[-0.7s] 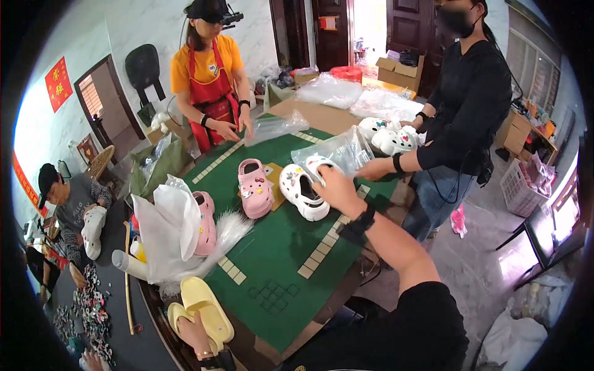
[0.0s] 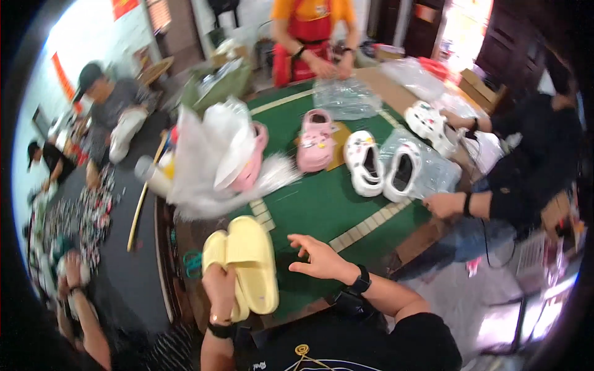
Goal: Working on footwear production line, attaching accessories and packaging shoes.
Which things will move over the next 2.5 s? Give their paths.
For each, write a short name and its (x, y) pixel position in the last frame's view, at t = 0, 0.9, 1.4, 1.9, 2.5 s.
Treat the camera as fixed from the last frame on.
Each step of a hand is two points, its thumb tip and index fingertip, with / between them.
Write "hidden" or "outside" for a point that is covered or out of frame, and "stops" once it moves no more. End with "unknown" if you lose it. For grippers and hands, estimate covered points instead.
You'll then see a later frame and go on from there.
pair of yellow slippers: (243, 267) (268, 273) stops
left hand: (230, 265)/(224, 275) (214, 265)/(204, 253) (200, 249)/(186, 250) (211, 250)/(201, 243) (248, 226)/(240, 205)
right hand: (292, 268)/(291, 237) (281, 205)/(276, 191) (281, 204)/(281, 197) (287, 206)/(288, 204) (287, 211)/(289, 210)

